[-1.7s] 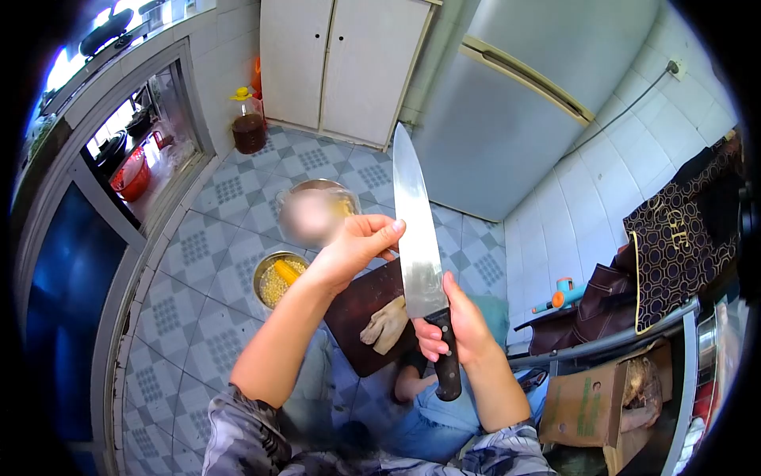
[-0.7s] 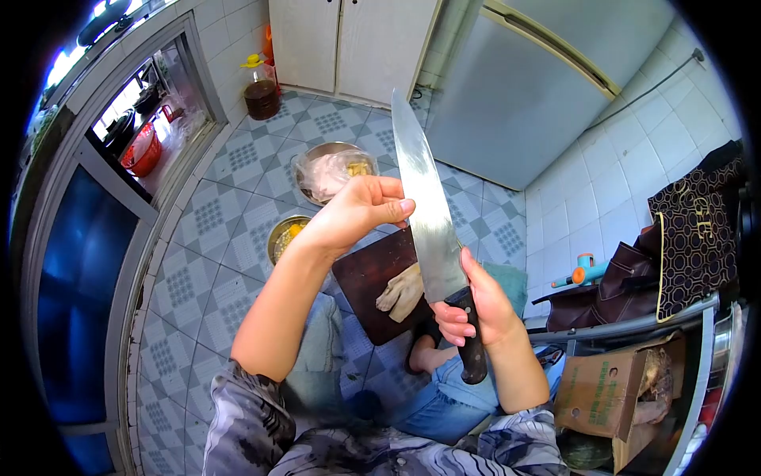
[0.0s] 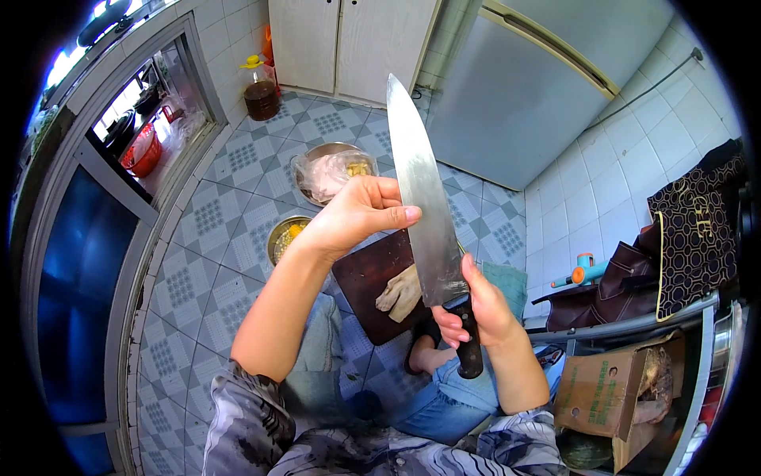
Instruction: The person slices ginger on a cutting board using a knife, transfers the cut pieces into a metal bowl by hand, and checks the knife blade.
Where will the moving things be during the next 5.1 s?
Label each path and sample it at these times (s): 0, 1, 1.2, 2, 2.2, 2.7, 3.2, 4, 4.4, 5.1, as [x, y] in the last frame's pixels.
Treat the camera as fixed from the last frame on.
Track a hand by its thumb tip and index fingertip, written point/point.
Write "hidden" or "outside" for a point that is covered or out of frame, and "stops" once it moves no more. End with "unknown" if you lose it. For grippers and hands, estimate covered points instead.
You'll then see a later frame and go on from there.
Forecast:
kitchen knife with black handle: [429, 228] [441, 247] [431, 259] [424, 263] [426, 265] [422, 260] [428, 263] [434, 281] [435, 276] [439, 284]
left hand: [419, 213]/[429, 203] [422, 293]/[427, 272] stops
right hand: [470, 251]/[421, 286] [457, 259]/[459, 274] [445, 271]/[450, 282] [435, 282]/[442, 286] [437, 285]/[445, 288] [431, 279]/[440, 282] [434, 281]/[442, 284] [441, 301]/[451, 305] [440, 294]/[449, 297] [444, 304]/[455, 309]

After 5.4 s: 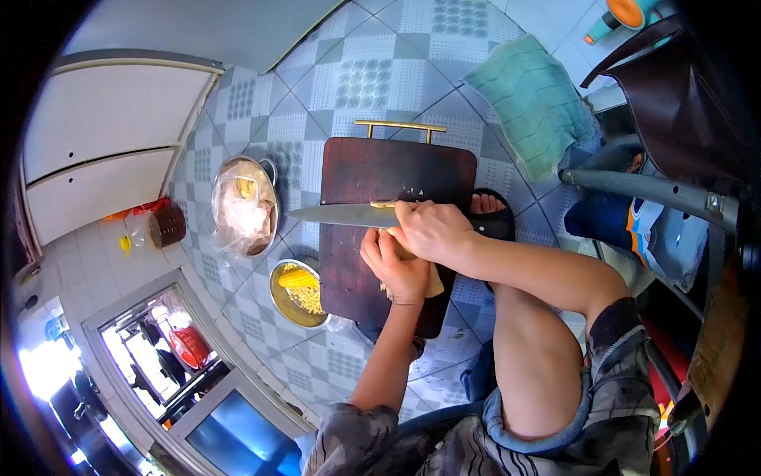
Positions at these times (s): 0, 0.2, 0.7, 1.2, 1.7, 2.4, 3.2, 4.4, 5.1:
kitchen knife with black handle: [371, 215] [420, 218] [390, 213] [362, 210] [400, 225] [388, 225] [375, 217] [399, 215] [417, 210]
right hand: [400, 230]/[415, 215] [456, 238]/[473, 228] [418, 231]/[438, 221] [385, 224]/[405, 214] [435, 242]/[458, 232] [420, 243]/[439, 229] [405, 233]/[423, 220] [433, 231]/[450, 221] [448, 225]/[470, 215]

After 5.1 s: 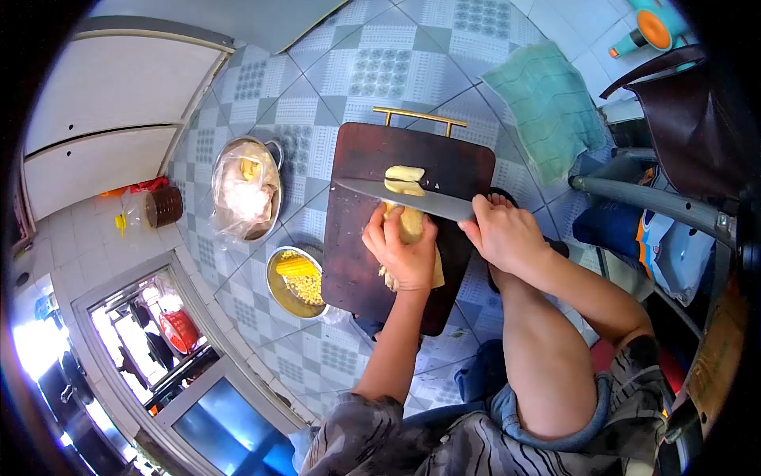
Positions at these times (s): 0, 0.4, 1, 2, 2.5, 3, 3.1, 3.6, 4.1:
kitchen knife with black handle: [433, 203] [419, 218] [393, 211] [387, 203] [387, 202] [392, 201] [388, 201] [389, 199] [380, 195]
right hand: [464, 221]/[486, 213] [449, 239]/[474, 229] [426, 229]/[444, 218] [417, 221]/[437, 213] [414, 222]/[434, 213] [420, 222]/[438, 211] [417, 221]/[436, 209] [410, 217]/[430, 206] [398, 213]/[420, 201]

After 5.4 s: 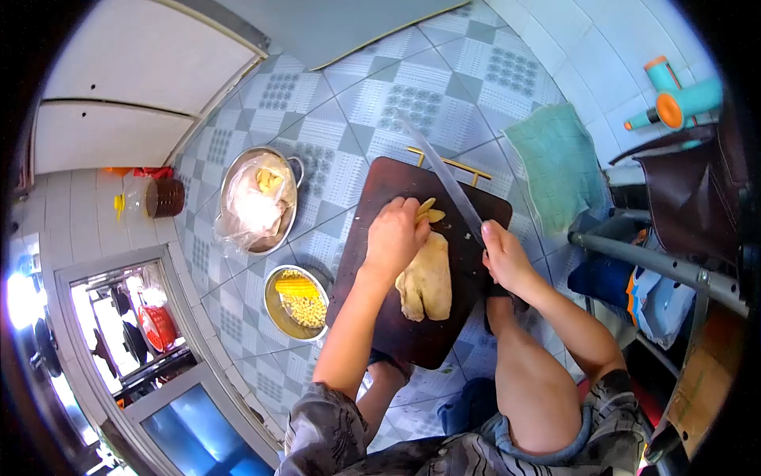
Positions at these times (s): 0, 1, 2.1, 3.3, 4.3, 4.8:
kitchen knife with black handle: [458, 198] [453, 200] [412, 243] [448, 246] [429, 253] [441, 252]
large piece of ginger: [426, 276] [426, 276] [421, 269] [416, 271] stops
bunch of ginger slices: [426, 213] [264, 178] stops
left hand: [425, 221]/[415, 212] [312, 222]/[294, 215] [441, 265]/[421, 253] [437, 263]/[415, 245] stops
right hand: [484, 224]/[485, 244] [481, 230]/[485, 247] [444, 266]/[461, 258] [480, 272]/[494, 268] [462, 279]/[482, 272] [473, 284]/[490, 276]

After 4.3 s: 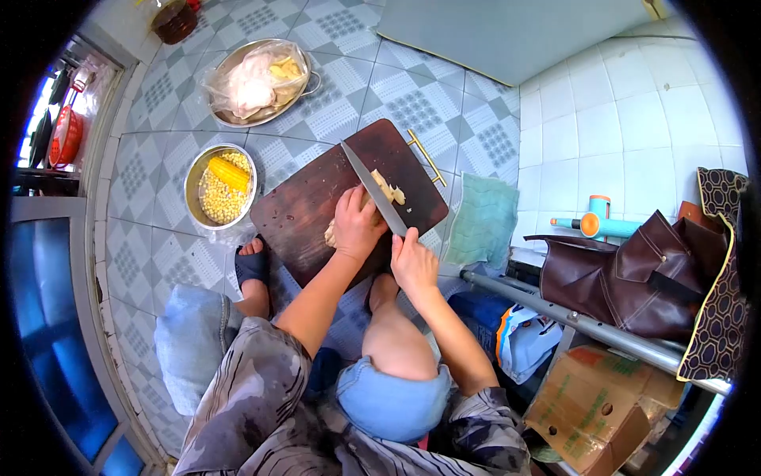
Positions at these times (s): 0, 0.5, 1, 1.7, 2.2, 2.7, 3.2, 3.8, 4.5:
kitchen knife with black handle: [383, 203] [389, 209] [391, 212] [371, 172] [378, 180] [380, 176] [402, 193] [376, 213] [376, 201]
large piece of ginger: [357, 214] [356, 210] [356, 212] [356, 212] [357, 211] [357, 208] [369, 203] [364, 216] [362, 220]
left hand: [382, 220]/[379, 196] [381, 216]/[378, 192] [381, 217]/[378, 191] [377, 214]/[375, 191] [378, 213]/[376, 192] [381, 216]/[379, 197] [383, 217]/[379, 193] [375, 233]/[372, 207] [379, 223]/[372, 200]
right hand: [396, 236]/[411, 241] [400, 245]/[413, 248] [402, 248]/[415, 253] [380, 203]/[394, 209] [388, 212]/[401, 219] [391, 208]/[402, 215] [424, 223]/[419, 236] [390, 244]/[406, 246] [390, 233]/[404, 235]

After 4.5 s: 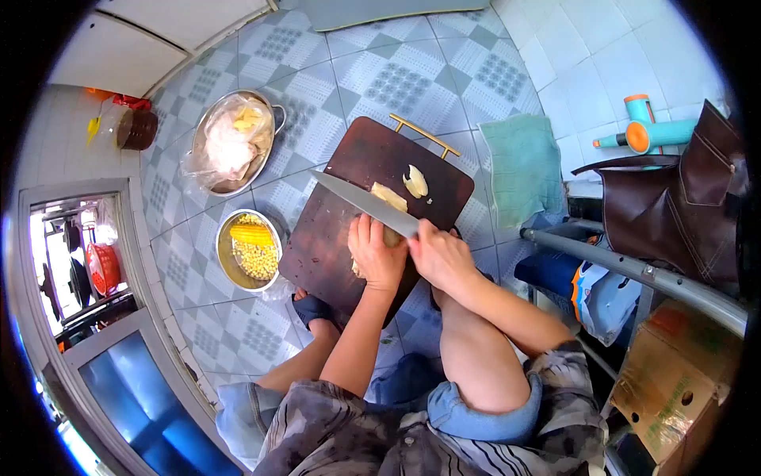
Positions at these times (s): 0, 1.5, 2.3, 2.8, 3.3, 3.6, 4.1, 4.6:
kitchen knife with black handle: [384, 212] [417, 221] [384, 198] [383, 196] [374, 187] [402, 197] [447, 181] [453, 167]
left hand: [400, 231]/[380, 213] [401, 226]/[386, 210] [400, 227]/[389, 213] [403, 225]/[389, 212] [399, 224]/[389, 213] [404, 225]/[391, 213] [401, 196]/[392, 173] [409, 196]/[416, 183]
right hand: [413, 240]/[430, 234] [441, 250]/[460, 244] [407, 227]/[429, 221] [408, 224]/[426, 217] [392, 215]/[411, 209] [423, 220]/[438, 224] [464, 194]/[456, 222] [468, 186]/[456, 205]

